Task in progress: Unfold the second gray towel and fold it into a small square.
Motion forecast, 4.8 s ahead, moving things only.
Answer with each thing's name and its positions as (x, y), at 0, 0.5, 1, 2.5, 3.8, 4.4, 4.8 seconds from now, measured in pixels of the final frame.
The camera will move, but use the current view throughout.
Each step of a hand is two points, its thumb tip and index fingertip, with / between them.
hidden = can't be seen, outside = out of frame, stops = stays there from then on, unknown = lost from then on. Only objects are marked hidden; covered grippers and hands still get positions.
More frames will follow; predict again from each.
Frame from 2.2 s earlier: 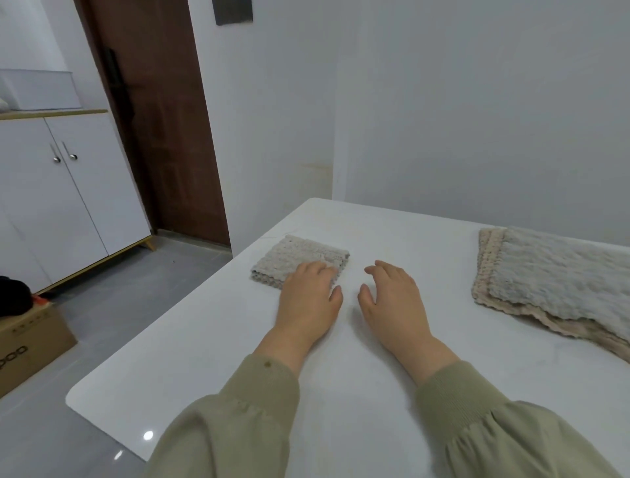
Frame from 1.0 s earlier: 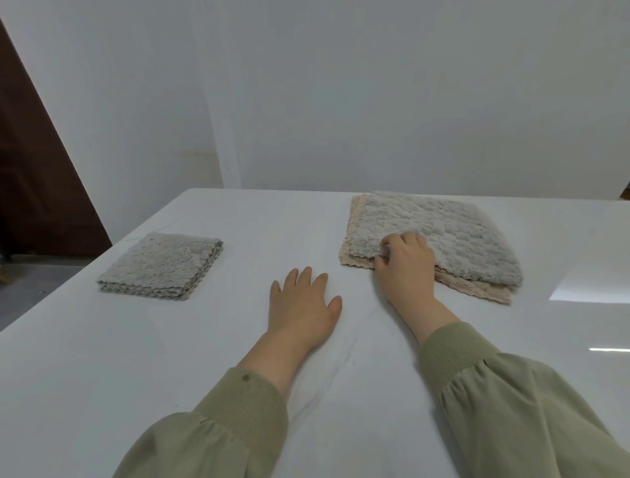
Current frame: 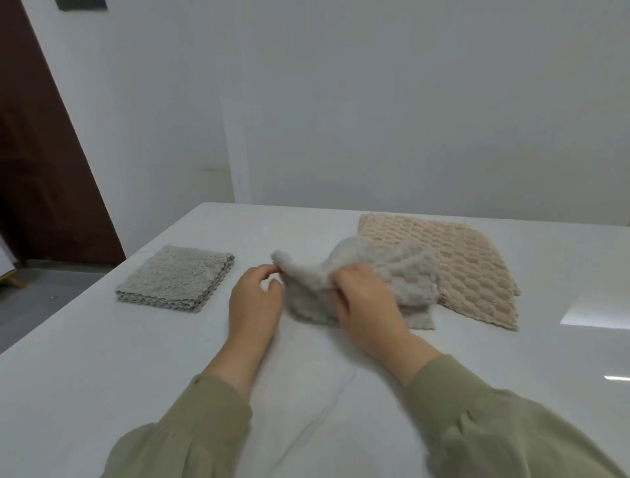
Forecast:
gray textured towel: (356, 281) (341, 291) (308, 341) (330, 308) (312, 307) (314, 308) (301, 304)
left hand: (270, 280)/(280, 265) (273, 288)/(276, 272) (294, 292)/(297, 286) (281, 275)/(292, 268) (304, 313)/(297, 284) (310, 320)/(305, 282) (317, 335)/(315, 328)
right hand: (334, 284)/(339, 292) (341, 292)/(349, 290) (346, 264)/(336, 276) (375, 255)/(367, 264) (376, 255)/(377, 275) (391, 246)/(391, 232) (359, 315)/(368, 331)

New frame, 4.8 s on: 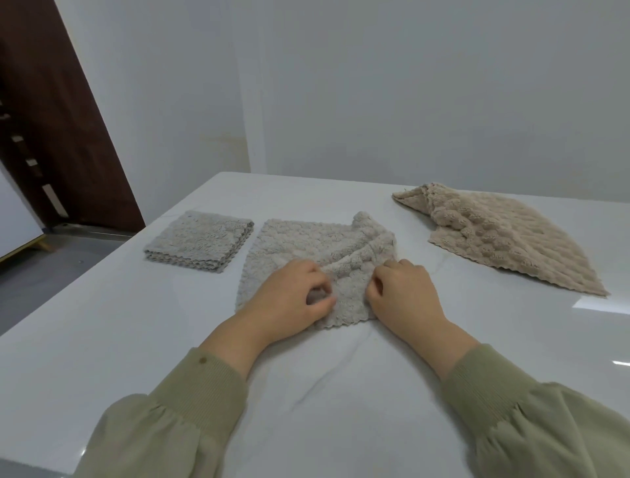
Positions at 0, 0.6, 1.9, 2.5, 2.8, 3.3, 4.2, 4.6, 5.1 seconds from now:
gray textured towel: (317, 271) (332, 282) (334, 283) (330, 290) (335, 295) (334, 294) (334, 287) (337, 286) (345, 271)
left hand: (335, 296)/(333, 290) (272, 325)/(272, 306) (301, 247)/(302, 233) (287, 230)/(286, 242) (283, 227)/(288, 220) (281, 233)/(291, 213) (268, 214)/(271, 217) (271, 217)/(281, 215) (274, 217)/(285, 210)
right hand: (376, 279)/(383, 295) (392, 283)/(389, 258) (373, 248)/(378, 237) (380, 228)/(384, 242) (385, 230)/(385, 219) (385, 234)/(378, 228) (402, 220)/(401, 231) (402, 217)/(397, 229) (411, 206)/(397, 200)

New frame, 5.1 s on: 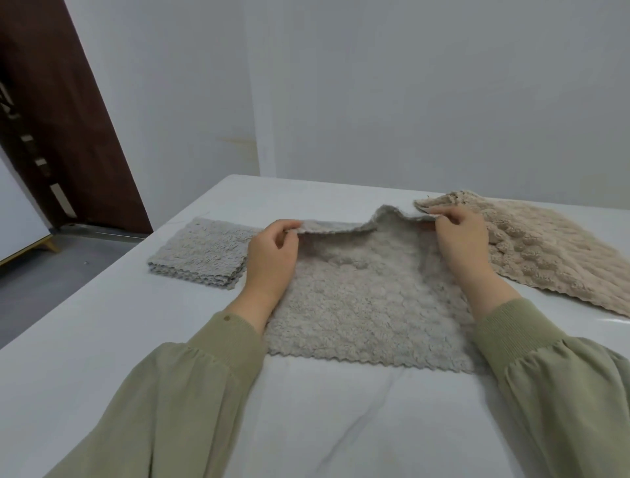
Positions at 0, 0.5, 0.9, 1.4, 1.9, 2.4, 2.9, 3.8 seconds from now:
gray textured towel: (369, 291) (369, 304) (358, 283) (361, 286) (360, 290) (360, 291) stops
left hand: (291, 229)/(303, 222) (288, 280)/(301, 272) (296, 281)/(303, 264) (289, 274)/(297, 286) (272, 294)/(282, 277) (269, 293)/(283, 280) (272, 303)/(286, 293) (327, 327)/(327, 315)
right hand: (444, 218)/(427, 211) (447, 277)/(432, 272) (417, 278)/(421, 273) (439, 262)/(428, 261) (455, 295)/(444, 284) (456, 292)/(448, 285) (457, 297)/(451, 286) (390, 324)/(381, 320)

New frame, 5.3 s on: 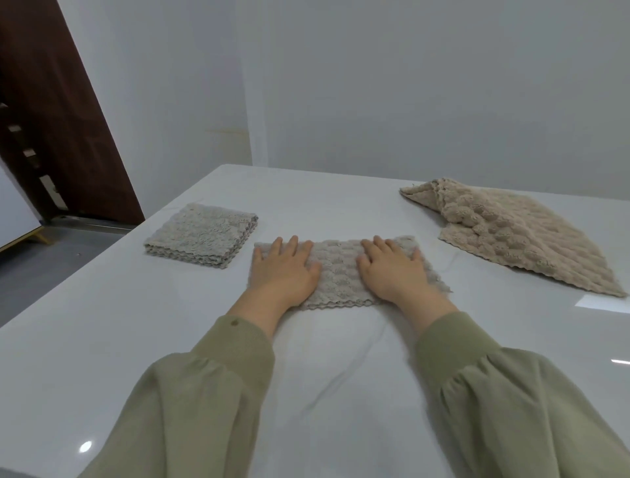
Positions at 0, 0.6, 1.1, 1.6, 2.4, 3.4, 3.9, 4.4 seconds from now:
gray textured towel: (342, 272) (343, 272) (344, 270) (349, 269) (341, 253) (352, 301) (348, 298) (344, 287)
left hand: (316, 257)/(308, 235) (317, 261)/(300, 237) (353, 280)/(343, 247) (354, 280)/(343, 247) (326, 232)/(314, 247) (298, 244)/(287, 220) (327, 258)/(320, 238) (394, 347)/(403, 323)
right hand: (362, 251)/(364, 235) (386, 249)/(387, 235) (412, 241)/(405, 229) (406, 231)/(408, 232) (369, 266)/(379, 246) (386, 236)/(385, 225) (381, 241)/(373, 238) (389, 293)/(399, 299)

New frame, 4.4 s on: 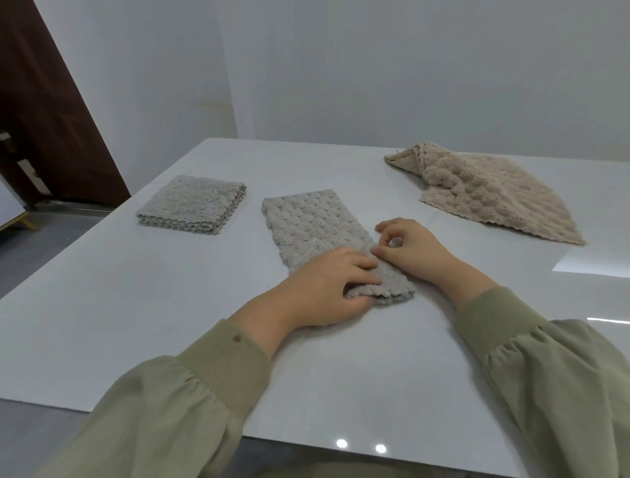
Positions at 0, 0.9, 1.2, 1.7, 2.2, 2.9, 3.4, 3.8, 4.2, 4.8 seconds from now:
gray textured towel: (330, 244) (335, 261) (338, 265) (339, 263) (338, 254) (330, 235) (332, 239) (333, 239) (328, 241) (326, 241)
left hand: (374, 292)/(383, 272) (274, 208)/(267, 209) (277, 206)/(266, 184) (293, 203)/(289, 163) (291, 191)/(281, 203) (278, 187)/(286, 195) (312, 229)/(301, 207) (309, 228)/(306, 217) (296, 224)/(301, 223) (289, 237)/(290, 240)
right hand: (372, 249)/(381, 254) (347, 202)/(348, 195) (333, 203)/(338, 201) (340, 205)/(344, 181) (342, 176)/(349, 191) (364, 177)/(352, 187) (360, 227)/(360, 210) (368, 220)/(364, 219) (362, 233)/(358, 234) (364, 228)/(359, 232)

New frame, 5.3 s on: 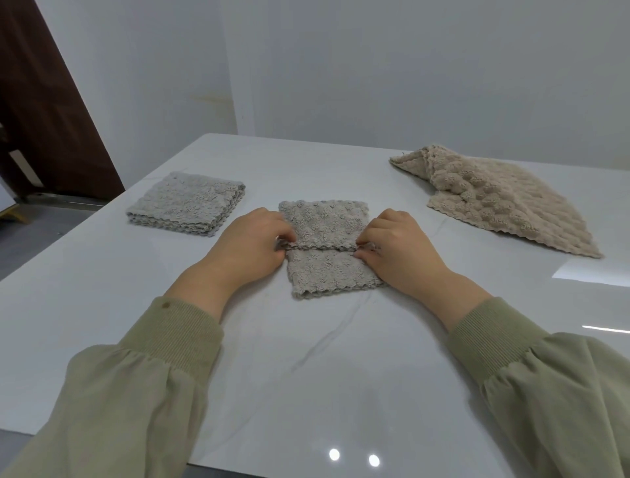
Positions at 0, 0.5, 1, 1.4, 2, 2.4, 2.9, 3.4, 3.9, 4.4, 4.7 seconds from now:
gray textured towel: (329, 247) (333, 245) (338, 248) (339, 248) (338, 248) (326, 254) (326, 255) (327, 257) (327, 257) (340, 253) (340, 255)
left hand: (284, 243)/(294, 239) (287, 238)/(297, 235) (295, 258)/(308, 260) (300, 270)/(314, 271) (327, 250)/(321, 213) (279, 225)/(284, 198) (279, 227)/(296, 225) (318, 249)/(314, 220) (318, 254)/(313, 223) (296, 220)/(289, 208) (309, 231)/(300, 218)
right hand: (359, 254)/(363, 249) (372, 239)/(371, 243) (396, 247)/(389, 256) (399, 259)/(394, 266) (370, 235)/(387, 258) (331, 227)/(329, 210) (329, 228)/(327, 212) (333, 230)/(331, 211) (342, 238)/(339, 216) (368, 214)/(367, 203) (357, 224)/(351, 215)

